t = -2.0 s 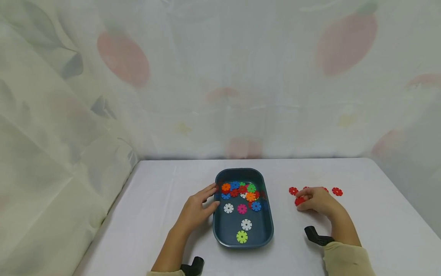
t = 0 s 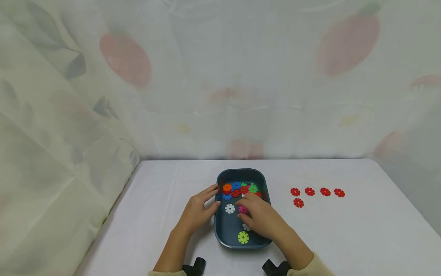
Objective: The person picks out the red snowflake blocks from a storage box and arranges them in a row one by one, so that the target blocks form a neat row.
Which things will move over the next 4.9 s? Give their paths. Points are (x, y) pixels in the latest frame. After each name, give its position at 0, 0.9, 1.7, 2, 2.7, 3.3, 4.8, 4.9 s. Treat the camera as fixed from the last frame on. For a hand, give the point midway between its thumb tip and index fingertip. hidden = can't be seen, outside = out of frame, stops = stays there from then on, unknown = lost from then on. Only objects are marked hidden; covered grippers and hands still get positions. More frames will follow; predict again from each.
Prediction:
red snowflake block: hidden hidden hidden hidden (242, 223) (241, 224) (237, 215) (240, 211)
blue snowflake block: hidden hidden hidden hidden hidden (244, 223) (249, 233) (249, 233)
right hand: (231, 212) (234, 217) (237, 218) (234, 219) (236, 224) (236, 227) (232, 219) (235, 215)

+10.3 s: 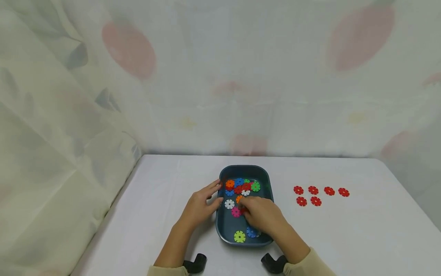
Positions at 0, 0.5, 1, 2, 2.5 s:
red snowflake block: (243, 210) (244, 206) (245, 202) (243, 203) (245, 199)
right hand: (235, 213) (235, 208) (236, 204) (235, 206) (237, 202)

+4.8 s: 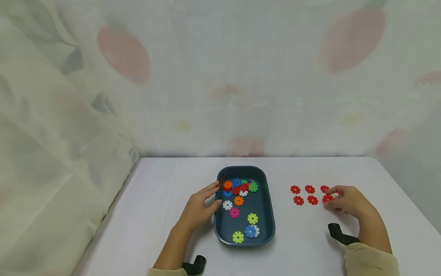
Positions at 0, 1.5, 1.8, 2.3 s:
right hand: (324, 201) (324, 202) (324, 203) (315, 194)

